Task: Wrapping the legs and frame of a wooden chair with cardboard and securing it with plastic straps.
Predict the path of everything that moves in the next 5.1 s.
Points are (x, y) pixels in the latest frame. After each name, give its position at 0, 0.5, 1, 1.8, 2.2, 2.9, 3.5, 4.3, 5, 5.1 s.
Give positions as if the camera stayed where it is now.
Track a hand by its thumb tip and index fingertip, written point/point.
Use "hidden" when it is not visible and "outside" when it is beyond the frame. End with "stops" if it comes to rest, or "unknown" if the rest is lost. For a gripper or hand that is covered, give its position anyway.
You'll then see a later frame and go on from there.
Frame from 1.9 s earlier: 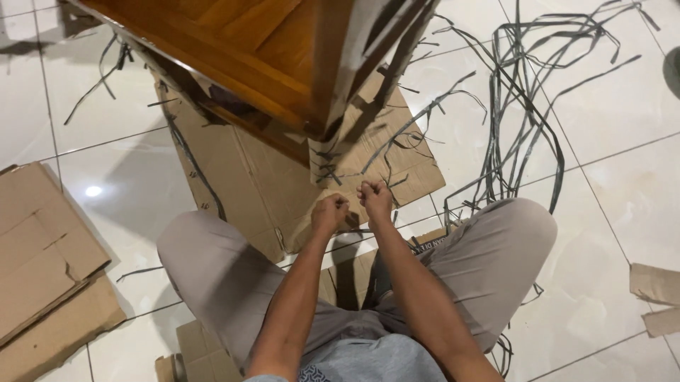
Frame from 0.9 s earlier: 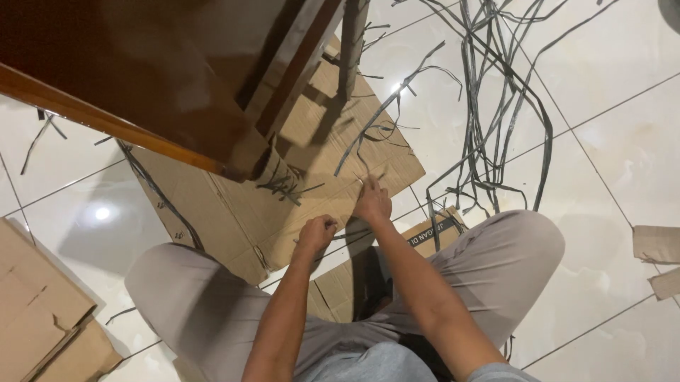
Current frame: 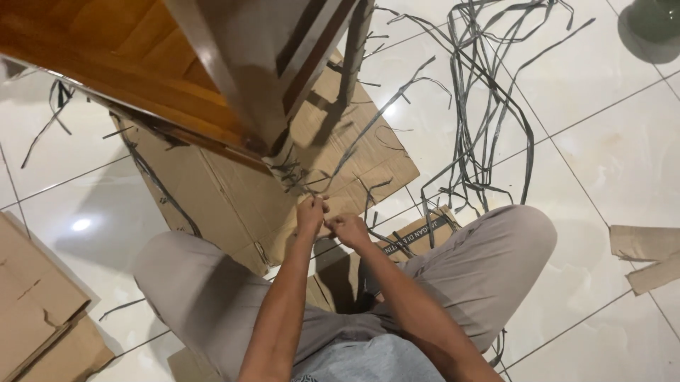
short dark plastic strap: (322, 212) (338, 201) (324, 198) (307, 196) (304, 202) (301, 198) (309, 200) stops
left hand: (320, 197)/(327, 203) (334, 223)/(337, 227) (302, 213)/(297, 198) (286, 192)/(287, 182) (295, 197)/(291, 184) (288, 201)/(285, 202) (308, 198)/(307, 197) (315, 201)/(312, 201) (315, 209)/(313, 207) (314, 211)/(310, 206)
right hand: (328, 223)/(329, 226) (339, 191)/(337, 195) (348, 176)/(347, 175) (322, 188)/(319, 190) (314, 181)/(317, 188) (318, 189)/(323, 189) (313, 209)/(309, 207) (312, 217)/(309, 214) (311, 199)/(312, 199) (309, 200)/(310, 199)

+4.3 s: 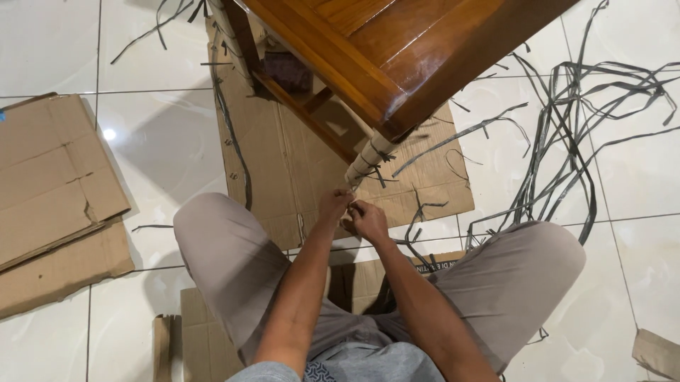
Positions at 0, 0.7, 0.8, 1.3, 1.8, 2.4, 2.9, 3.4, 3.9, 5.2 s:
left hand: (353, 198)/(350, 197) (352, 206)/(351, 202) (351, 207)/(348, 201) (341, 191)/(342, 196) (346, 194)/(347, 197) (345, 201)/(347, 193) (344, 204)/(343, 201) (335, 202)/(334, 200) (332, 194)/(335, 193) (343, 187)/(345, 193)
right hand: (352, 212)/(350, 208) (357, 195)/(357, 195) (356, 195)/(357, 195) (351, 197)/(351, 197) (354, 196)/(353, 201) (353, 201)/(352, 196) (367, 192)/(368, 193) (368, 190)/(373, 190) (372, 190)/(375, 192) (354, 198)/(353, 195)

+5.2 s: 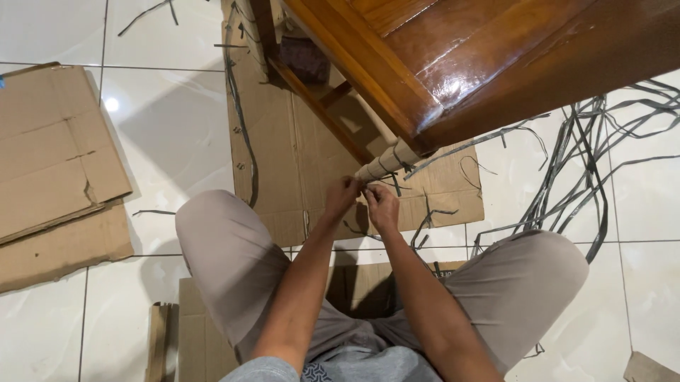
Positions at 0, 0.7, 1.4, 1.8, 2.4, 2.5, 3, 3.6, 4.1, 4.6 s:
short dark plastic strap: (361, 185) (358, 184) (359, 185) (360, 184) (360, 183) (360, 183) (361, 185) (362, 179) (362, 176) (373, 176)
left hand: (358, 180)/(359, 186) (358, 183)/(357, 191) (358, 185)/(356, 191) (357, 185)/(354, 190) (356, 185)/(356, 189) (357, 185)/(357, 189) (353, 187)/(349, 190) (347, 175)/(345, 182) (344, 173)/(342, 178) (358, 183)/(355, 188)
right hand: (368, 192)/(367, 189) (362, 190)/(360, 193) (363, 189)/(365, 189) (363, 191)/(363, 187) (362, 191)/(361, 186) (362, 192)/(361, 186) (366, 192)/(368, 191) (379, 184)/(377, 194) (381, 182)/(379, 197) (404, 170)/(398, 179)

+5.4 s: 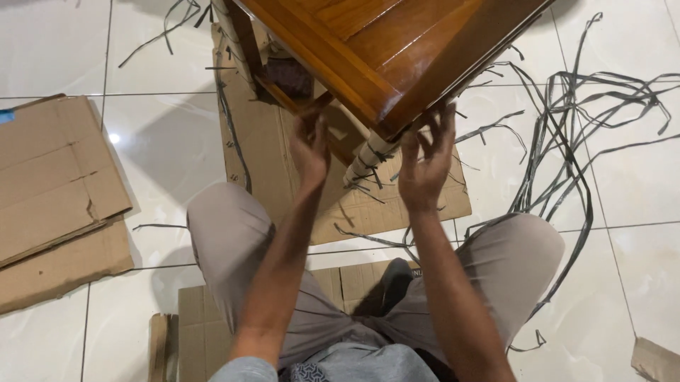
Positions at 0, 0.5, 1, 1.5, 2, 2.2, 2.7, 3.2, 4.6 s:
varnished wooden chair: (367, 51) (376, 42) (370, 37) (384, 39) (376, 55) (371, 61) (364, 71) (349, 73) (337, 59)
large flat cardboard sheet: (335, 149) (335, 149) (335, 149) (342, 143) (335, 164) (337, 172) (331, 179) (322, 172) (322, 172)
left hand: (323, 118)/(320, 109) (311, 38)/(286, 36) (290, 14)/(298, 7) (332, 31)/(339, 29) (345, 73)/(350, 67) (364, 75)/(344, 76) (359, 104)/(332, 102) (340, 182)/(338, 179) (369, 230)/(371, 229)
right hand: (407, 130)/(452, 102) (375, 114)/(433, 79) (376, 93)/(421, 59) (424, 88)/(453, 54) (443, 102)/(468, 55) (446, 99)/(462, 74) (469, 103)/(467, 92) (439, 135)/(448, 117) (424, 162)/(431, 150)

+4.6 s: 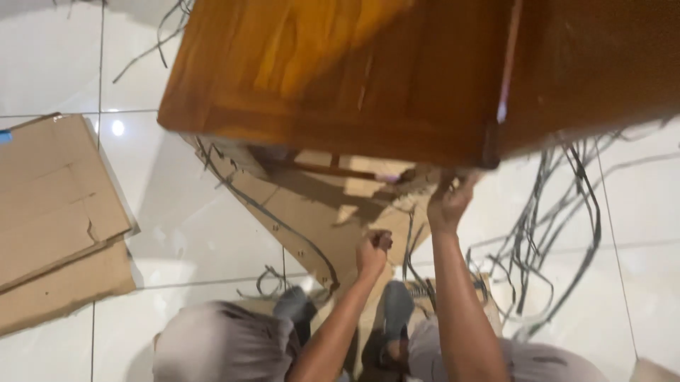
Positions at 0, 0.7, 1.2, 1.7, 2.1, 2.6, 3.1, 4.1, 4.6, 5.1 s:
varnished wooden chair: (372, 90) (359, 112) stops
thin dark plastic strap piece: (268, 279) (268, 279) (268, 279) (268, 279) (246, 266) (290, 264) (241, 252) (333, 257) (393, 269) (437, 272)
left hand: (387, 237)/(389, 235) (374, 259)/(375, 259) (361, 261)/(361, 261) (331, 268)/(334, 268) (278, 254)/(272, 249) (259, 245)/(261, 242) (262, 210)/(249, 201) (323, 205)/(322, 203) (376, 222)/(377, 223) (401, 226)/(399, 228)
right hand: (450, 173)/(457, 160) (380, 251)/(382, 249) (377, 263)/(376, 258) (332, 276)/(328, 255) (336, 250)/(335, 246) (348, 254)/(345, 237) (311, 222)/(313, 214) (361, 241)/(360, 237) (386, 247)/(379, 245) (410, 272)/(408, 268)

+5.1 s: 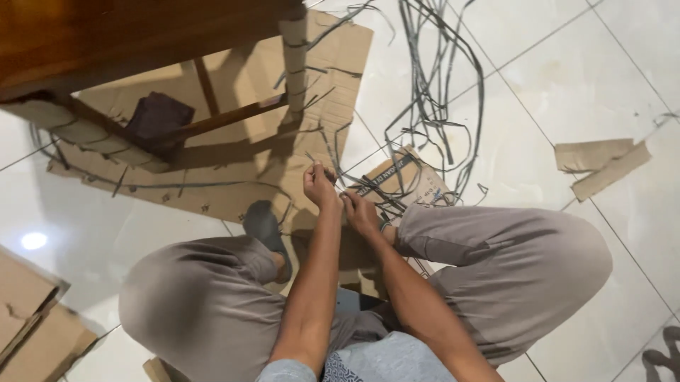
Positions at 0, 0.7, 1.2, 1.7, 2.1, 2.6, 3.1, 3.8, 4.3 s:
thin dark plastic strap piece: (334, 180) (327, 186) (355, 181) (397, 164) (355, 168) (229, 215) (192, 251) (210, 250) (172, 275)
narrow folded cardboard strip: (156, 370) (156, 370) (156, 370) (156, 370) (156, 370) (156, 370) outside outside outside
left hand: (317, 161)/(317, 164) (310, 158)/(310, 159) (319, 169)/(316, 168) (327, 178)/(326, 177) (304, 180)/(302, 178) (221, 208)/(223, 206) (82, 271)/(79, 263) (166, 366)/(157, 368) (72, 360)/(65, 361)
right hand: (344, 198)/(344, 196) (339, 204)/(337, 204) (386, 203)/(404, 196) (402, 167)/(406, 169) (350, 169)/(365, 159) (242, 211)/(242, 204) (194, 251)/(198, 254) (205, 269)/(210, 263) (170, 281)/(173, 280)

